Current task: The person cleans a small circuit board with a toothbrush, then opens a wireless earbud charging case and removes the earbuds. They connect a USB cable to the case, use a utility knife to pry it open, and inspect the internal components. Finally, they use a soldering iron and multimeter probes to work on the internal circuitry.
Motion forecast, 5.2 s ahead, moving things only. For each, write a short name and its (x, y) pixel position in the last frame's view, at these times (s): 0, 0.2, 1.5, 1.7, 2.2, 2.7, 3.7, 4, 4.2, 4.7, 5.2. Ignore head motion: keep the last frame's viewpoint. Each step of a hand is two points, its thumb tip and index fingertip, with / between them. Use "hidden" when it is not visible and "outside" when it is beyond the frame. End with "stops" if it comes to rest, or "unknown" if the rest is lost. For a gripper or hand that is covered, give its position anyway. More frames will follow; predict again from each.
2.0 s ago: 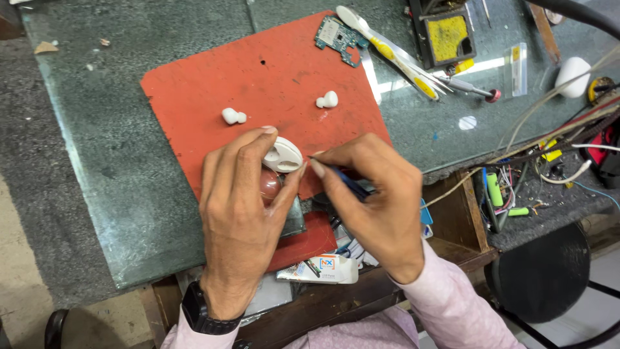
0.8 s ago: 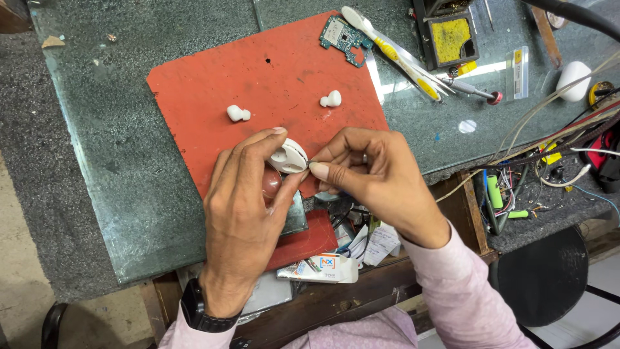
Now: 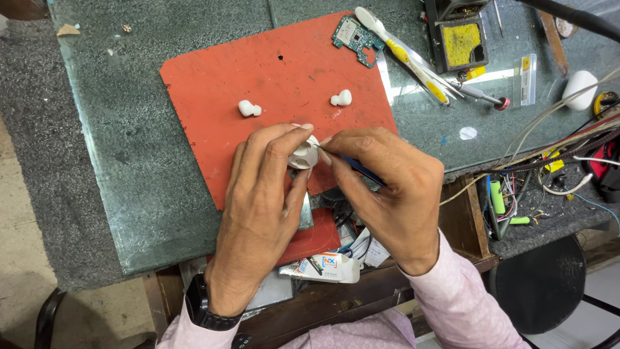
white charging case shell with clear lid: (302, 155) (302, 154) (306, 156) (307, 155) (312, 161) (315, 164) (292, 160) (290, 163) (292, 167) (293, 170) (296, 178)
white inner case tray with circuit board: (302, 154) (303, 152) (307, 156) (308, 155) (312, 163) (314, 167) hidden hidden hidden hidden hidden
left hand: (307, 174)/(305, 127) (308, 172)/(301, 125) (308, 163)/(301, 139) (308, 164)/(302, 138) (308, 170)/(313, 145) (312, 174)/(318, 145) (289, 160)/(287, 146) (290, 162)/(286, 148) (292, 162)/(286, 150) (294, 162)/(286, 155) (297, 172)/(296, 159)
right hand: (332, 158)/(333, 144) (330, 156)/(332, 142) (339, 165)/(334, 150) (338, 164)/(333, 148) (339, 159)/(336, 154) (335, 166)/(336, 165) (336, 169)/(328, 151) (332, 169)/(324, 151) (333, 172)/(323, 155) (326, 172)/(322, 156) (337, 180)/(330, 171)

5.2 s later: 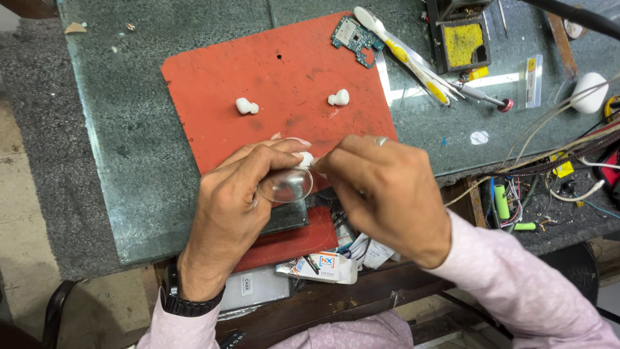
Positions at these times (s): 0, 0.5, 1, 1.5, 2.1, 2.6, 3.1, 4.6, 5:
white charging case shell with clear lid: (292, 174) (298, 173) (273, 169) (285, 139) (275, 150) (257, 161) (260, 162) (274, 168) (270, 162)
white inner case tray with circuit board: hidden hidden (275, 171) (284, 141) (272, 144) (254, 164) (257, 164) (272, 170) (264, 172)
blue utility knife: hidden hidden (372, 166) (374, 163) (343, 161) hidden hidden hidden (373, 88)
white earbud: (339, 98) (339, 98) (339, 98) (339, 98) (339, 98) (339, 98) (339, 98) (339, 98) (344, 45)
left hand: (293, 168)/(291, 155) (291, 171)/(291, 149) (287, 202)/(288, 135) (310, 151)/(276, 118) (274, 157)/(264, 124) (258, 167)/(247, 142) (258, 171)/(256, 137) (262, 179)/(276, 135) (279, 189)/(272, 130)
right hand: (333, 177)/(326, 168) (329, 170)/(326, 162) (351, 164)/(351, 147) (347, 153)/(340, 133) (321, 155)/(315, 135) (303, 165)/(293, 147) (311, 163)/(287, 148) (302, 161)/(297, 153) (351, 88)/(349, 77)

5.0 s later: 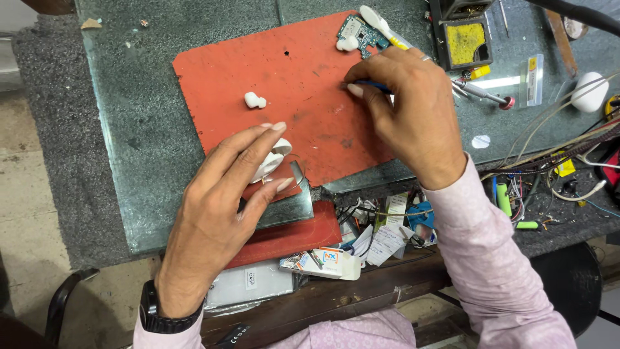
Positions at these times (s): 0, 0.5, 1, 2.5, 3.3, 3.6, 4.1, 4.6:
white charging case shell with clear lid: (274, 157) (263, 157) (260, 142) (289, 56) (285, 49) stops
white inner case tray with circuit board: (268, 167) (252, 167) (242, 167) (272, 149) (288, 167) (288, 164) stops
blue utility knife: (376, 86) (388, 94) stops
white earbud: (348, 44) (341, 58) stops
left hand: (283, 184)/(278, 126) (258, 179)/(244, 142) (241, 174)/(225, 156) (277, 153)/(264, 128) (297, 194)/(280, 130) (293, 196)/(283, 130) (293, 190)/(275, 118) (283, 181)/(264, 113)
right hand: (354, 86)/(352, 76) (279, 185)/(260, 132) (291, 148)/(268, 112) (302, 37)/(302, 23) (315, 146)/(306, 126) (319, 141)/(309, 128) (308, 172)/(302, 146) (312, 167)/(296, 139)

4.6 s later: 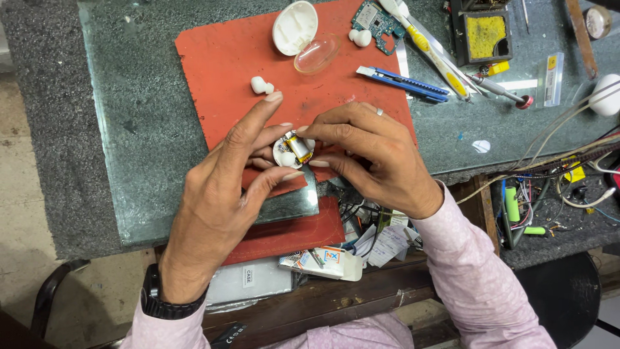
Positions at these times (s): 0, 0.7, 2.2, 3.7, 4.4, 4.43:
white inner case tray with circuit board: (294, 150) (299, 154) (300, 150) (309, 161) (290, 149) (290, 148)
small silver and yellow battery: (298, 147) (304, 159) (302, 151) hidden hidden hidden
left hand: (289, 173)/(273, 100) (291, 177)/(283, 103) (285, 165)/(280, 129) (303, 187)/(297, 130) (286, 176)/(275, 138) (286, 176)/(275, 138)
right hand: (319, 160)/(305, 130) (318, 164)/(311, 127) (315, 168)/(313, 126) (329, 145)/(334, 152) (313, 180)/(287, 159) (314, 180)/(288, 160)

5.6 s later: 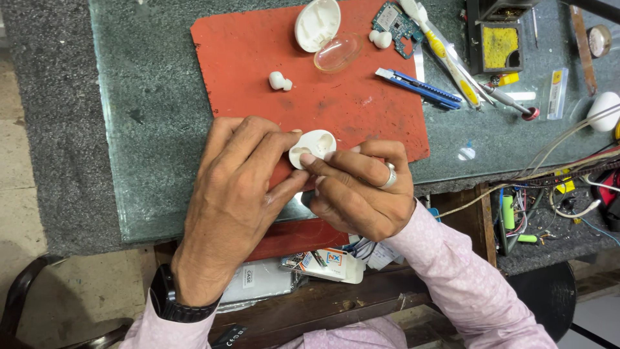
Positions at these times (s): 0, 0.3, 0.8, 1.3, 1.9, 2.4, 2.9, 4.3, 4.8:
white inner case tray with circuit board: (312, 148) (312, 148) (311, 142) (314, 144) (309, 149) (312, 145) (317, 149) (331, 137) (332, 136)
small silver and yellow battery: hidden hidden hidden hidden (309, 147) (313, 147) (320, 149) (337, 133) (337, 135)
left hand: (303, 178)/(297, 138) (310, 177)/(297, 137) (311, 171)/(299, 132) (313, 172)/(302, 136) (290, 124)/(281, 120) (306, 173)/(302, 119) (324, 178)/(314, 118) (330, 163)/(337, 110) (329, 163)/(332, 120)
right hand: (316, 179)/(320, 173) (350, 167)/(351, 167) (342, 164)/(339, 158) (349, 163)/(341, 157) (319, 180)/(321, 114) (331, 164)/(329, 114) (339, 161)/(335, 137) (343, 150)/(349, 113) (341, 145)/(347, 116)

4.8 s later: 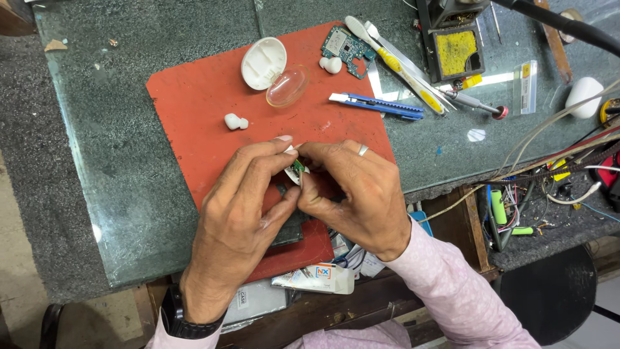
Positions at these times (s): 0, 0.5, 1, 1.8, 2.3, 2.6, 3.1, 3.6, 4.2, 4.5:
white inner case tray with circuit board: (294, 167) (293, 166) (290, 169) (286, 163) (284, 159) (285, 158) (286, 165) (286, 166) (291, 161) (287, 150)
small silver and yellow battery: (299, 166) (303, 166) (310, 161) (315, 155) (315, 152) (314, 153) (295, 167) (275, 182) (275, 179) (276, 174)
black soldering iron: (533, 12) (533, 12) (533, 12) (533, 12) (533, 12) (533, 12) (533, 12) (560, 28) (518, 137) (383, 201)
left hand: (297, 191)/(290, 154) (299, 190)/(291, 163) (301, 189)/(283, 170) (296, 184)/(281, 150) (291, 181)/(281, 136) (289, 183)/(288, 130) (295, 183)/(291, 154) (287, 190)/(281, 163) (291, 180)/(280, 165) (289, 174)/(281, 160)
right hand: (306, 172)/(304, 147) (305, 175)/(303, 150) (324, 170)/(307, 140) (326, 155)/(320, 137) (330, 151)/(319, 140) (330, 150)/(317, 138) (355, 142)/(348, 132) (532, 20)/(539, 10) (522, 107)/(487, 90) (355, 182)/(356, 162)

